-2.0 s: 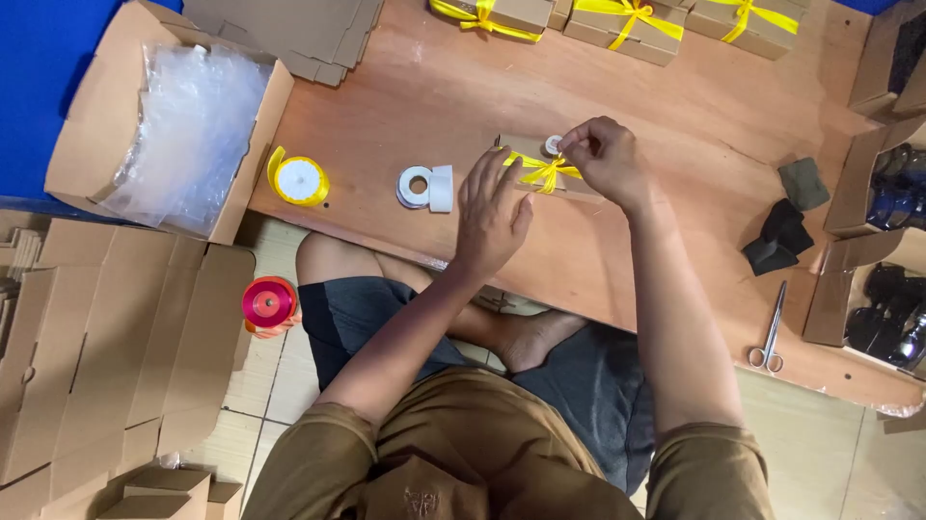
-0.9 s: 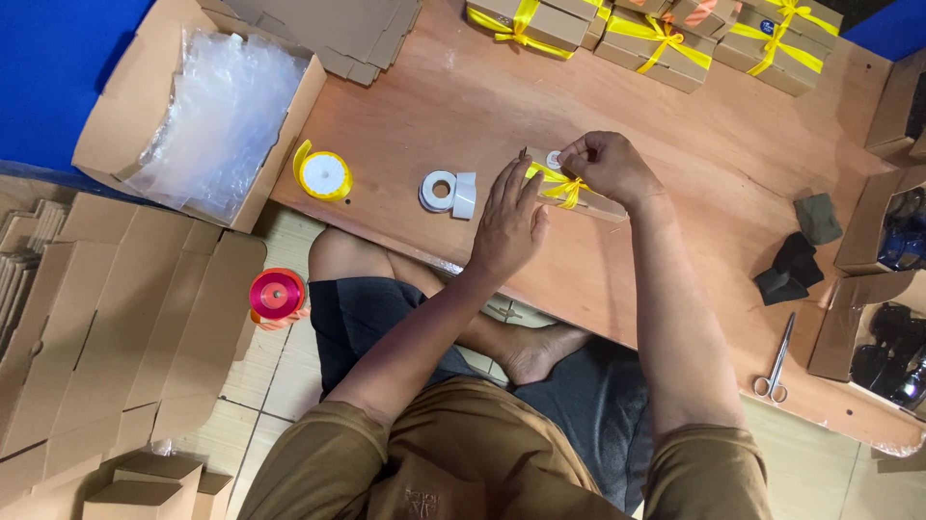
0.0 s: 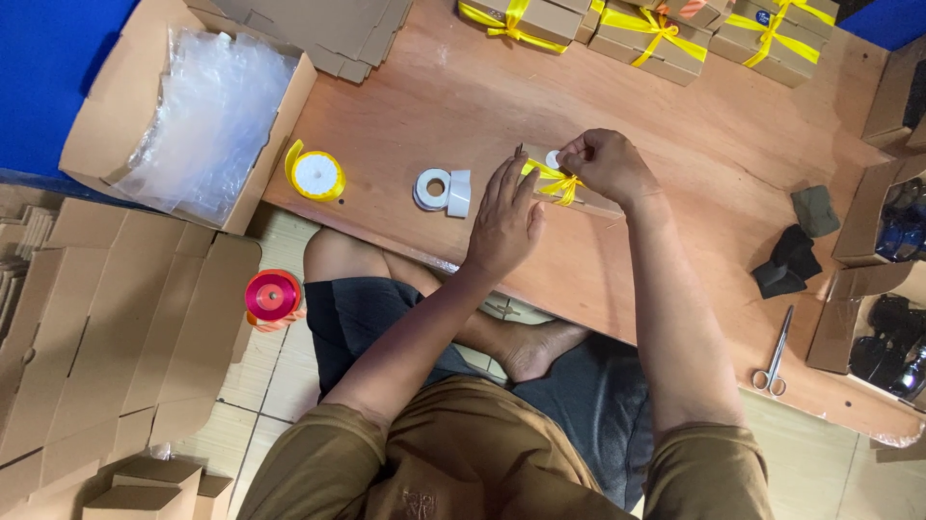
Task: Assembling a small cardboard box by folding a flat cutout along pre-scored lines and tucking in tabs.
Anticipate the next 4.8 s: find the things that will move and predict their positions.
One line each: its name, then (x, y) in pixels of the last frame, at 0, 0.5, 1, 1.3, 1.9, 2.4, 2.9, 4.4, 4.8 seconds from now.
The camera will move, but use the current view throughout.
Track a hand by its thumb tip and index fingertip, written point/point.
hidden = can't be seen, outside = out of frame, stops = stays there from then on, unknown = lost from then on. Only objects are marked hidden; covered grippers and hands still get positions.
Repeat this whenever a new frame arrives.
small cardboard box with yellow ribbon bow: (567, 183) (569, 183) (569, 183) (567, 182) (564, 181) (569, 182) (570, 179) (632, 172) (679, 170)
small round white sticker: (554, 159) (554, 160) (554, 160) (554, 160) (552, 159) (553, 159) (555, 159) (613, 149) (658, 153)
left hand: (536, 205)/(537, 172) (537, 206)/(538, 172) (538, 205)/(539, 172) (537, 205)/(539, 172) (537, 204)/(538, 170) (536, 202)/(537, 170) (536, 204)/(538, 169) (566, 214)/(558, 161) (585, 221)/(596, 170)
right hand: (567, 164)/(569, 162) (568, 165)/(569, 164) (566, 165)/(571, 164) (565, 165)/(571, 164) (567, 158)/(574, 160) (566, 169)/(595, 152) (595, 150)/(612, 140) (651, 197)/(686, 170) (706, 196)/(731, 190)

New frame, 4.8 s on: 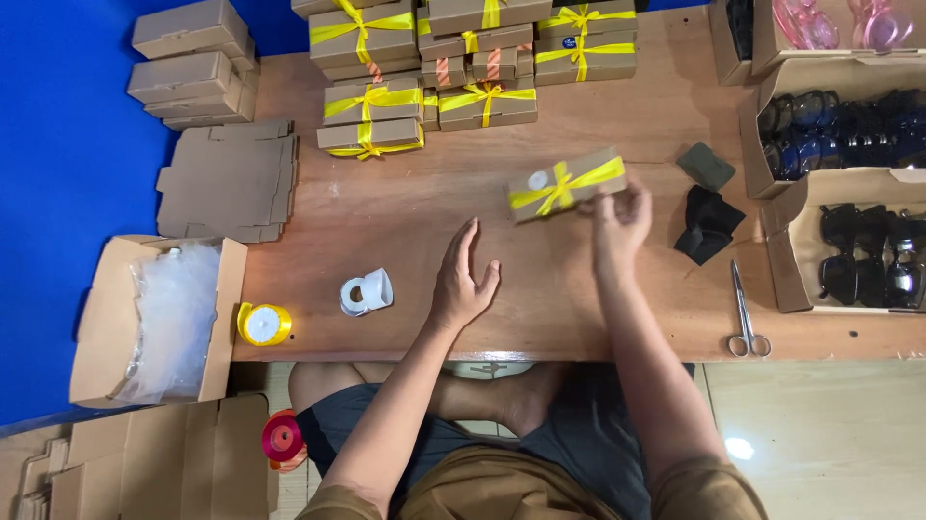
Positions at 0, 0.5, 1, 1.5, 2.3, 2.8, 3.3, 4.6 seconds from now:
small cardboard box with yellow ribbon bow: (566, 185) (588, 101) (591, 87) stops
small round white sticker: (538, 181) (567, 87) (565, 75) stops
flat die-cut cardboard box blank: (223, 181) (223, 181) (223, 181) (223, 181) (223, 181) (223, 181) (202, 188) (237, 176)
left hand: (495, 265)/(478, 223) (492, 270)/(485, 234) (486, 264)/(483, 232) (483, 248)/(478, 220) (331, 262)/(328, 250) (311, 272)/(311, 265) (318, 268)/(315, 269) (323, 275)/(322, 266)
right hand: (605, 193)/(624, 178) (608, 127)/(641, 101) (574, 133)/(592, 109) (493, 223)/(494, 211) (498, 219)/(498, 213) (451, 205)/(455, 199) (279, 203)/(283, 197) (348, 195)/(341, 196)

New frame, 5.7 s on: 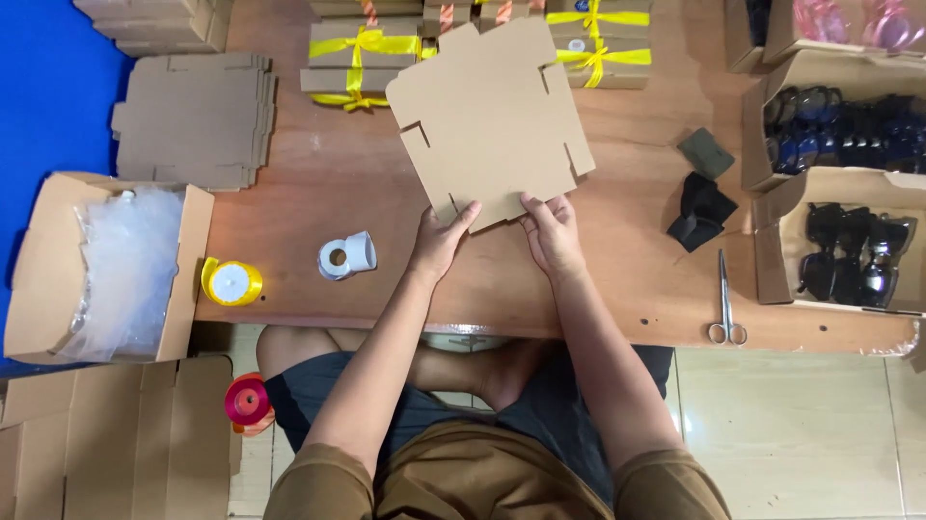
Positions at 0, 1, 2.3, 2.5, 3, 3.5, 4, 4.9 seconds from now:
right hand: (529, 200)/(532, 183) (540, 196)/(541, 184) (495, 346)/(498, 309) (526, 257)/(529, 254) (533, 181)/(528, 179) (556, 177)/(532, 166) (532, 181)/(555, 168) (512, 238)/(508, 237)

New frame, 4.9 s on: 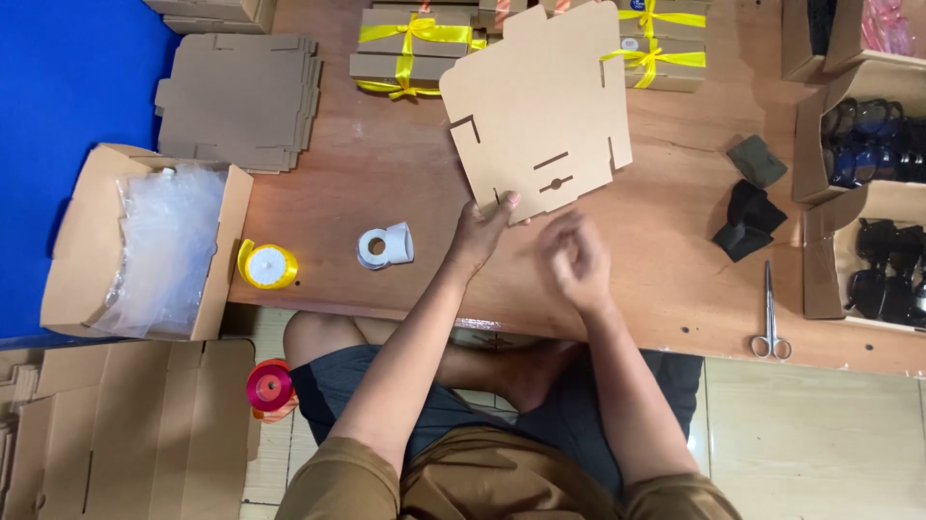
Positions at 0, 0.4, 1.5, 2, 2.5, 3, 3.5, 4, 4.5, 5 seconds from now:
flat die-cut cardboard box blank: (537, 111) (540, 115) (542, 151) (521, 219) (528, 228) (530, 231) (529, 237) (533, 237) (535, 236) (540, 238)
left hand: (522, 199)/(519, 200) (515, 193)/(515, 193) (544, 241)/(532, 222) (442, 186)/(501, 183) (461, 198)/(451, 169) (464, 202)/(460, 184) (465, 205)/(459, 184) (473, 203)/(473, 192) (453, 193)/(478, 197) (473, 212)/(471, 182)
right hand: (552, 240)/(547, 239) (570, 224)/(590, 212) (623, 197)/(622, 189) (604, 193)/(607, 207) (606, 219)/(614, 192) (605, 222)/(620, 195) (603, 223)/(618, 196) (601, 220)/(617, 212) stops

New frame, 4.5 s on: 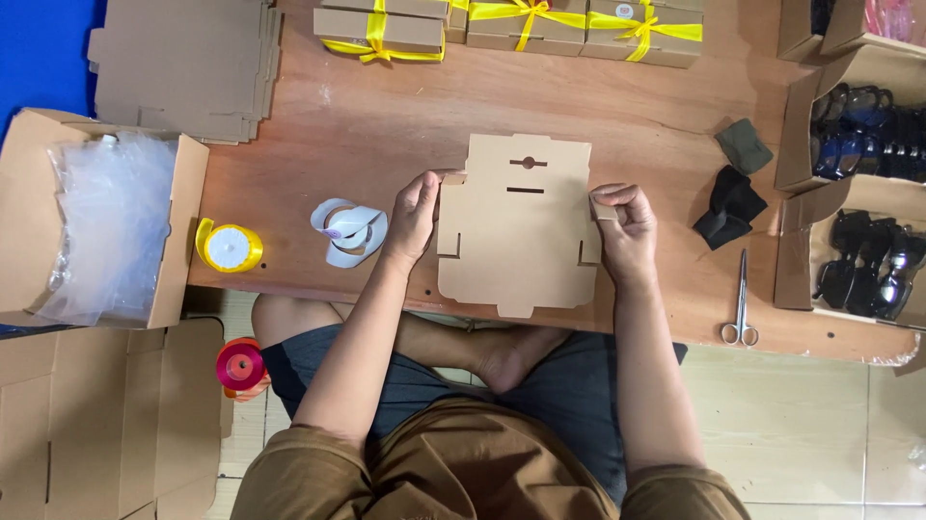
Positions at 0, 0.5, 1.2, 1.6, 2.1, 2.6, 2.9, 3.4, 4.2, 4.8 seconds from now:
flat die-cut cardboard box blank: (521, 222) (526, 224) (522, 214) (513, 216) (515, 221) (518, 233) (517, 235) (520, 241) (522, 249) (521, 254)
left hand: (433, 175)/(460, 177) (455, 196)/(453, 160) (457, 190)/(454, 156) (452, 193)/(454, 166) (474, 209)/(462, 170) (470, 204)/(471, 184) (470, 206)/(471, 188) (480, 212)/(481, 186) (476, 209)/(480, 185) (475, 205)/(473, 183)
right hand: (591, 201)/(603, 204) (597, 202)/(602, 204) (595, 204)/(604, 208) (578, 204)/(577, 178) (562, 212)/(572, 196) (565, 216)/(574, 191) (567, 217)/(575, 195) (559, 225)/(565, 197) (570, 222)/(573, 201) (567, 214)/(571, 192)

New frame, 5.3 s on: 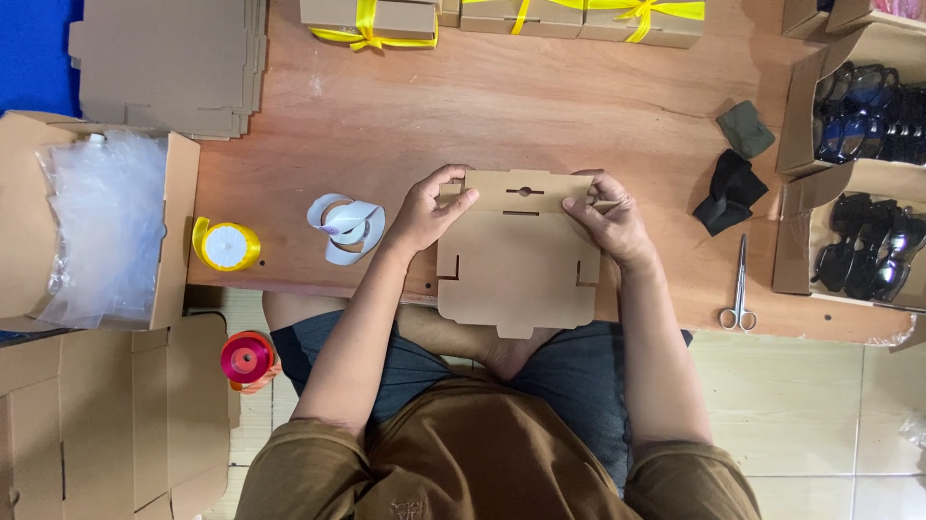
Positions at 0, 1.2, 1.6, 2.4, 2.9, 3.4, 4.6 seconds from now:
left hand: (472, 198)/(474, 180) (478, 204)/(482, 188) (478, 204)/(484, 189) (467, 204)/(479, 203) (486, 211)/(488, 185) (484, 209)/(485, 198) (465, 201)/(468, 174)
right hand: (567, 205)/(572, 185) (555, 210)/(558, 194) (550, 208)/(557, 195) (564, 210)/(559, 196) (551, 216)/(555, 189) (547, 212)/(556, 180) (558, 209)/(566, 189)

